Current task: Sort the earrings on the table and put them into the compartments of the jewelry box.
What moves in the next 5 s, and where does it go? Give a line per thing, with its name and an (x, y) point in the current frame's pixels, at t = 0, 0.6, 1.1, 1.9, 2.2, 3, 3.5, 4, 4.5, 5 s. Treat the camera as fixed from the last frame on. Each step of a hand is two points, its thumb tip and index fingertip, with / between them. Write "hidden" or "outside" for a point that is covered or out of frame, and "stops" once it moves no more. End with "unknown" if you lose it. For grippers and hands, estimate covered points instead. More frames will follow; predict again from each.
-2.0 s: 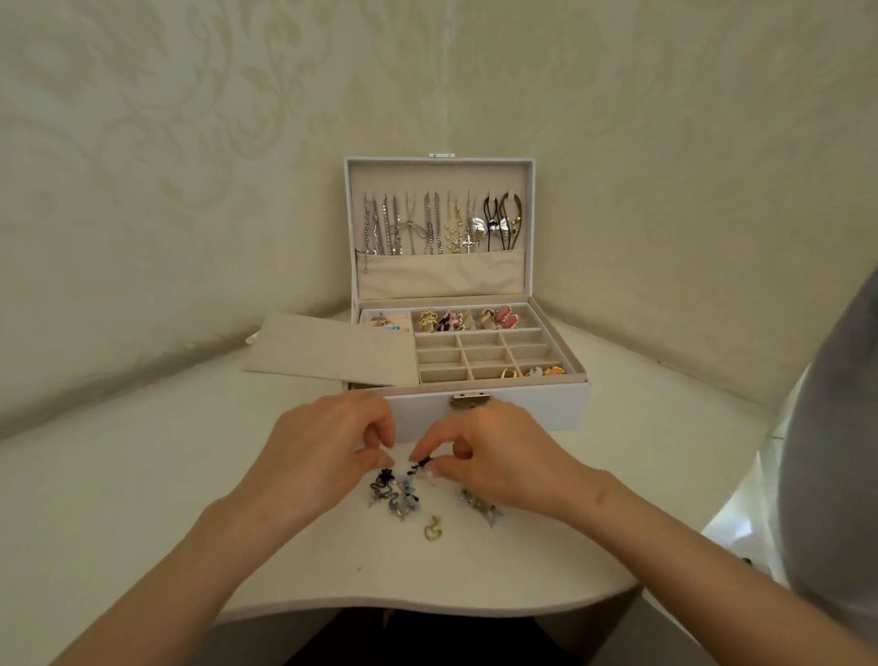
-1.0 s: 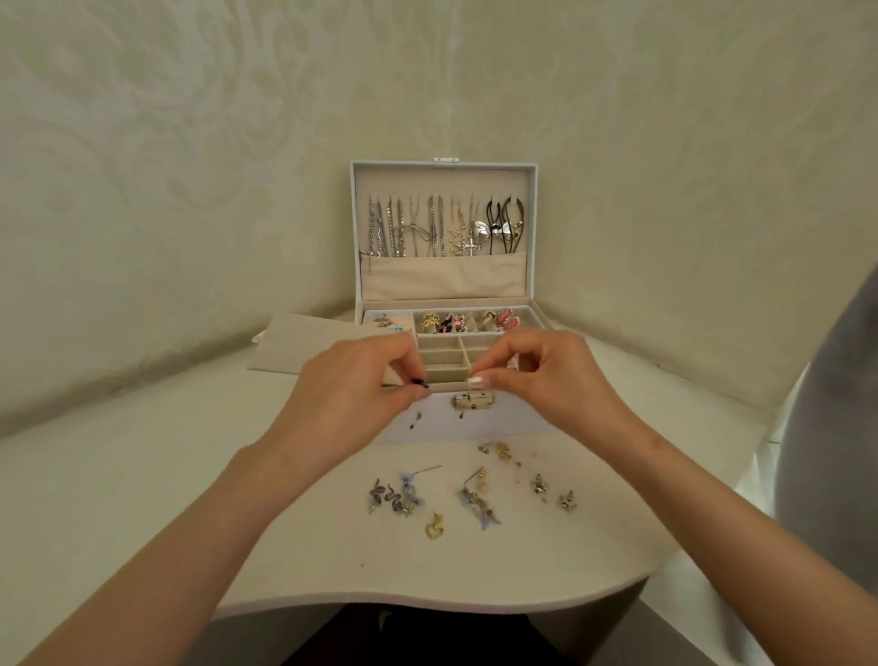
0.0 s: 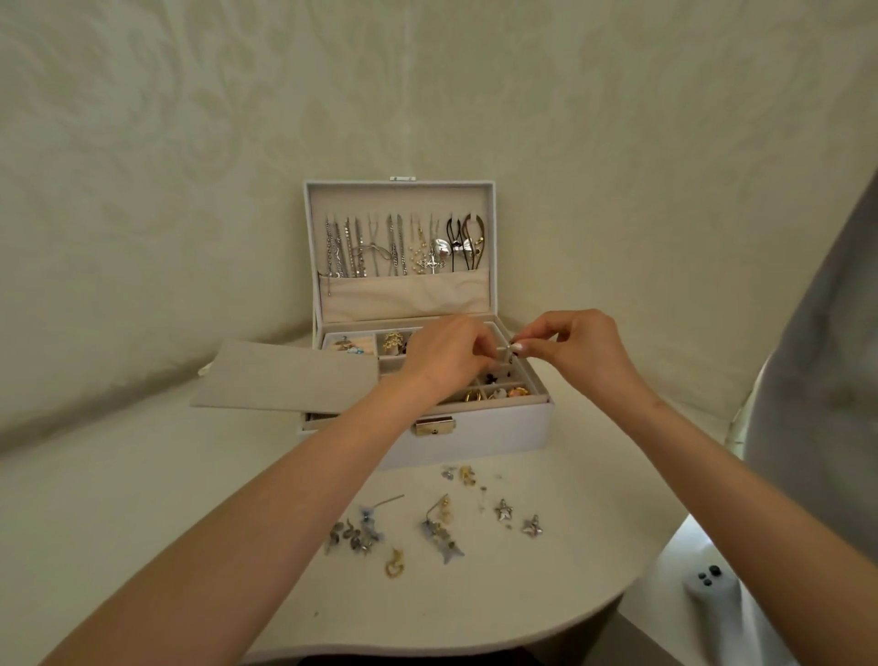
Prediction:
black drop earring: (513, 356) (505, 369) (499, 381) stops
blue fishtail earring: (369, 526) (369, 526) (369, 526) (369, 526) (368, 532) (409, 416) (440, 340) (453, 358) (449, 377) (449, 380)
blue fishtail earring: (440, 540) (440, 540) (439, 542) (424, 493) (436, 452) (465, 344) (461, 339) (467, 357) (462, 376) (461, 378)
left hand: (499, 361)/(498, 357) (429, 400)/(417, 397) (405, 478)/(385, 466) (379, 470)/(379, 474) (361, 512)/(379, 507) (409, 393)/(405, 397) (443, 335)/(440, 326) (444, 373)/(452, 367) (430, 343)/(440, 344) (411, 370)/(446, 371)
right hand: (510, 347)/(513, 343) (474, 386)/(469, 382) (436, 528)/(404, 530) (424, 490)/(415, 487) (433, 449)/(434, 447) (465, 347)/(478, 340) (475, 359)/(472, 354) (483, 367)/(477, 363) (474, 366)/(460, 366) (499, 366)/(460, 380)

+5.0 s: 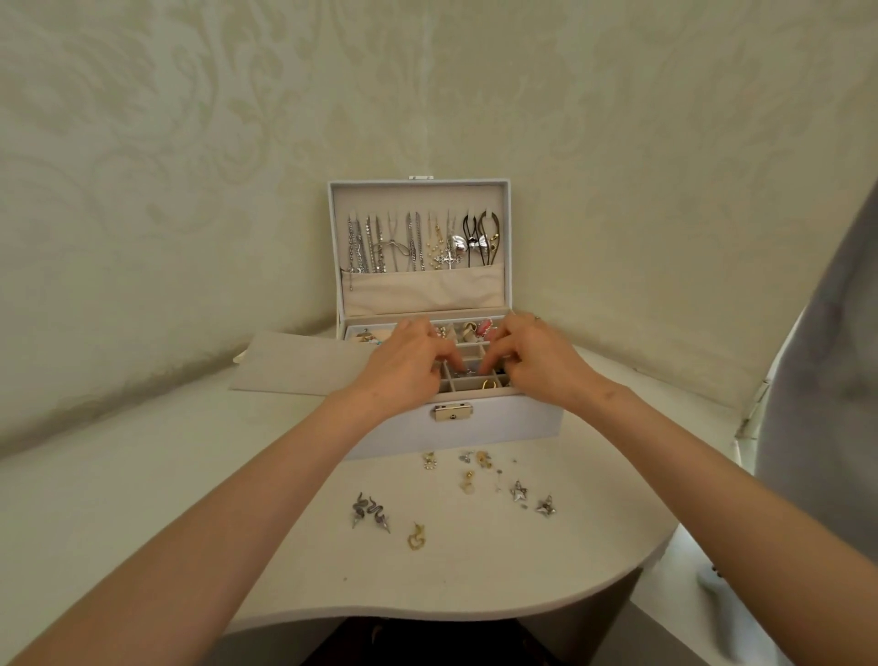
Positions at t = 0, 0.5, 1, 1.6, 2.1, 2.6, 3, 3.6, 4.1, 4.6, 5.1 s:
silver star earring: (519, 492) (519, 492) (519, 494) (521, 488) (472, 402) (417, 372) stops
silver star earring: (545, 507) (545, 507) (548, 505) (541, 490) (509, 403) (434, 370) (425, 377) stops
silver snake earring: (359, 508) (359, 508) (359, 508) (359, 508) (359, 508) (359, 508) (359, 508) (361, 508) (360, 502) (451, 357) (504, 350)
silver snake earring: (379, 515) (379, 515) (379, 515) (379, 515) (379, 515) (379, 515) (379, 515) (375, 516) (374, 513) (492, 357) (528, 330)
left hand: (429, 360)/(463, 361) (433, 370)/(457, 364) (534, 472)/(527, 461) (530, 475)/(530, 467) (487, 384)/(484, 390) (424, 354)/(415, 357) (407, 372)/(398, 369) (377, 531)/(349, 508) (373, 509)/(350, 505) (460, 360)/(452, 354) (511, 341)/(507, 336)
right hand: (514, 356)/(477, 370) (504, 363)/(480, 366) (541, 492)/(544, 488) (533, 478)/(538, 478) (503, 395)/(511, 397) (423, 353)/(428, 355) (427, 369)/(424, 368) (364, 532)/(376, 510) (363, 525)/(367, 507) (484, 354)/(493, 349) (524, 324)/(534, 321)

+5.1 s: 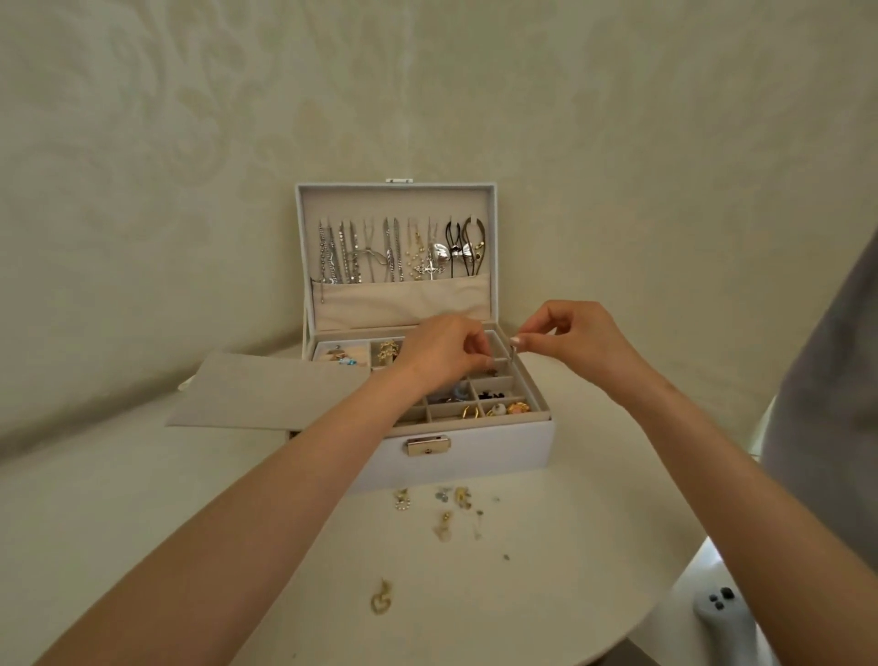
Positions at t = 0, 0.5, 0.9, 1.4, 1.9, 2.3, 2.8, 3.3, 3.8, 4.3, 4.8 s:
silver snake earring: (514, 349) (490, 374) stops
gold heart earring: (381, 597) (381, 597) (381, 597) (372, 573) (364, 552) (357, 551) (411, 482) (439, 372) stops
gold sparkly earring: (402, 500) (402, 500) (402, 500) (402, 500) (402, 499) (415, 506) (461, 432) (461, 358) (454, 368) (448, 377) (448, 377)
left hand: (496, 360)/(491, 354) (439, 352)/(438, 351) (405, 451)/(406, 444) (412, 620)/(406, 586) (386, 539)/(377, 540) (361, 533)/(373, 534) (419, 476)/(412, 466) (439, 355)/(444, 351) (417, 389)/(433, 384) (458, 485)/(444, 479) (453, 547)/(441, 526)
right hand: (510, 343)/(521, 340) (501, 356)/(504, 351) (439, 481)/(430, 475) (445, 475)/(451, 484) (399, 489)/(383, 468) (408, 500)/(407, 493) (457, 425)/(457, 421) (461, 349)/(457, 342) (472, 424)/(464, 420) (467, 485)/(443, 487) (469, 499)/(464, 498)

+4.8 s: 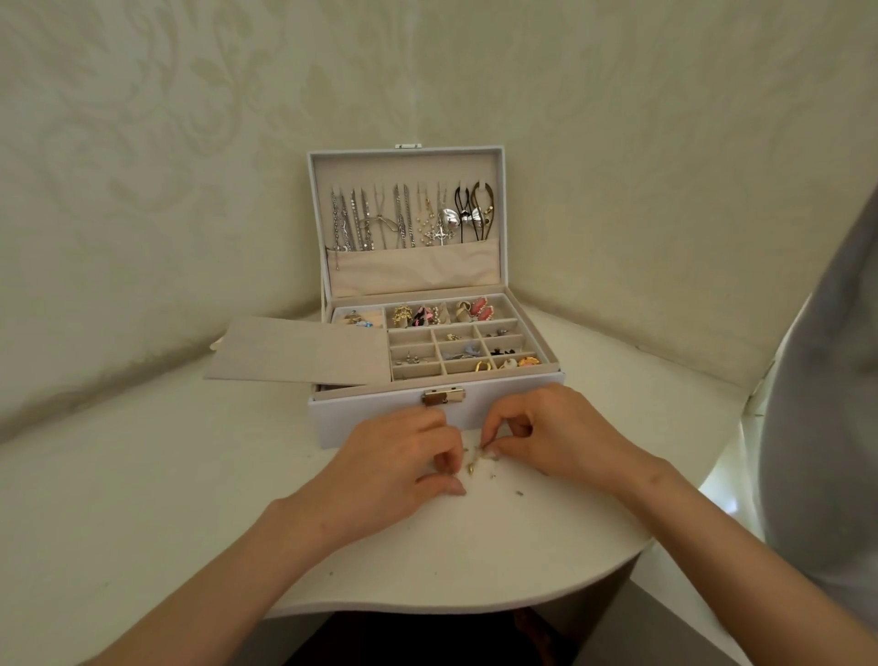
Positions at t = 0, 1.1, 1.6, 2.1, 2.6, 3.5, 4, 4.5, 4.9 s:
small gold dangle earring: (471, 467) (441, 446) (405, 325) (398, 343) (398, 343) hidden hidden hidden hidden
small gold dangle earring: (488, 452) (479, 399) (422, 318) (406, 343) (406, 343) hidden hidden hidden hidden
beige cover panel: (302, 352) (302, 352) (302, 352) (302, 352) (302, 352) (458, 357) (460, 356) (464, 367) (464, 367)
left hand: (469, 486)/(458, 468) (437, 455)/(443, 442) (401, 329)/(401, 314) (376, 367)/(373, 360) (374, 427)/(309, 375) (436, 408)/(425, 364) (426, 414)/(429, 365) (461, 443)/(454, 425) (458, 441)/(451, 443)
right hand: (483, 446)/(478, 446) (476, 393)/(488, 395) (414, 311)/(429, 314) (467, 299)/(471, 305) (559, 356)/(546, 340) (582, 404)/(537, 362) (577, 393)/(538, 355) (490, 439)/(469, 423) (487, 443)/(459, 434)

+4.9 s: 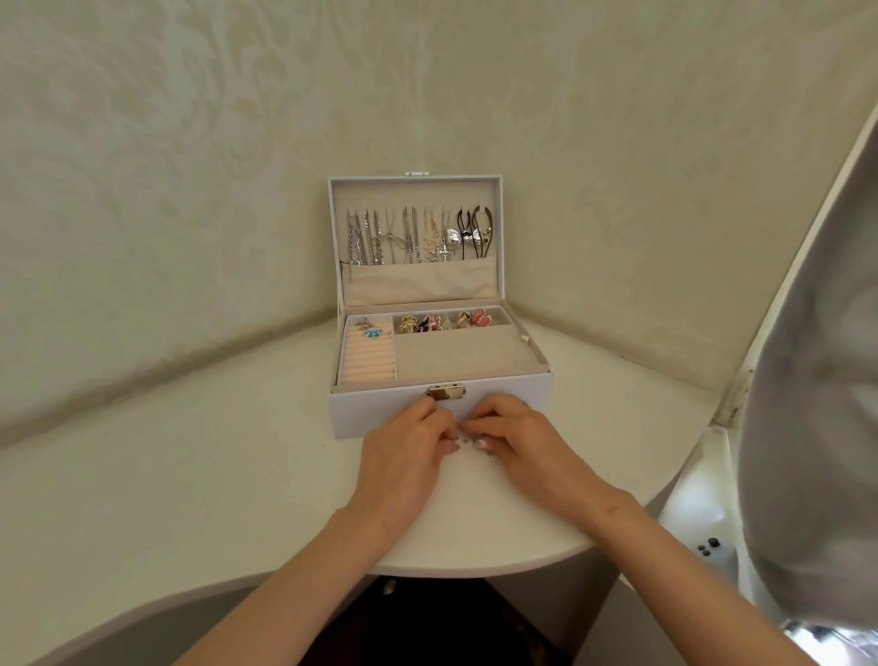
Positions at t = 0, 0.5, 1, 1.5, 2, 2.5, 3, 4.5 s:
bunch of tiny silver studs: (466, 441) (473, 446) (468, 449) (466, 450) (470, 454) (470, 453) (468, 354) (454, 347)
left hand: (458, 433)/(452, 434) (454, 447)/(460, 424) (454, 460)/(462, 430) (464, 462)/(469, 439) (466, 459)/(468, 456) (467, 453)/(466, 452) (452, 354)/(457, 354) (457, 372)/(476, 370)
right hand: (484, 437)/(459, 428) (499, 478)/(490, 421) (471, 463)/(468, 441) (469, 460)/(466, 440) (472, 458)/(468, 451) (474, 449)/(474, 449) (473, 350)/(471, 349) (511, 331)/(504, 323)

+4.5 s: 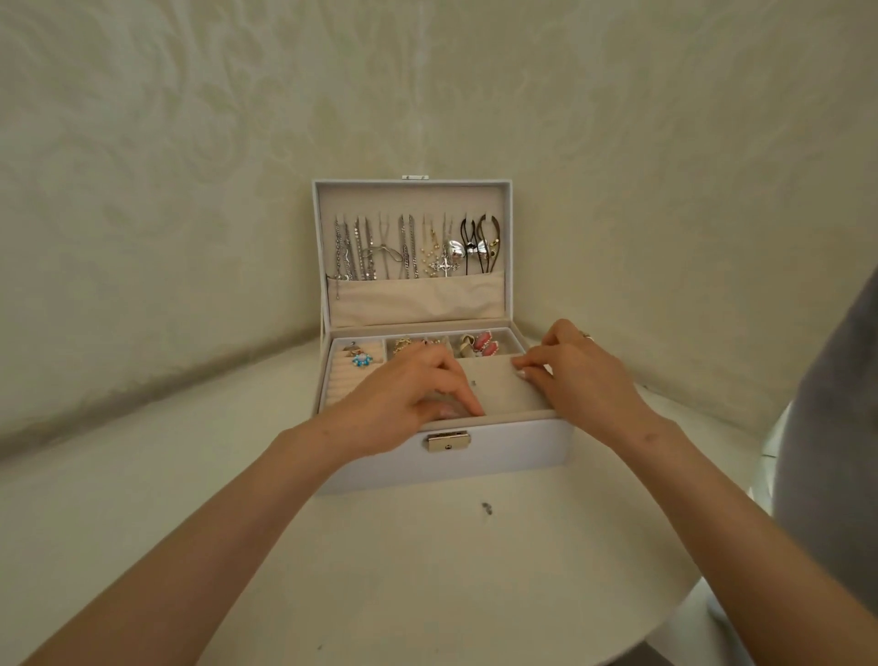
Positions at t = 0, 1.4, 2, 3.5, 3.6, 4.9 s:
tiny silver stud earring: (487, 508) (482, 511) (483, 385) (486, 456) stops
tiny silver stud earring: hidden hidden (494, 509) (488, 509) (486, 502) (487, 407)
white jewelry box: (425, 336) (425, 336) (425, 336) (425, 336) (426, 335) (421, 379)
left hand: (460, 413)/(483, 412) (428, 391)/(440, 389) (463, 530)/(456, 525) (420, 442)/(408, 423) (419, 439)/(409, 424) (420, 540)/(402, 531)
right hand: (522, 361)/(513, 350) (478, 506)/(488, 508) (481, 377)/(483, 379) (479, 507)/(495, 496) (481, 500)/(494, 498) (482, 410)/(494, 410)

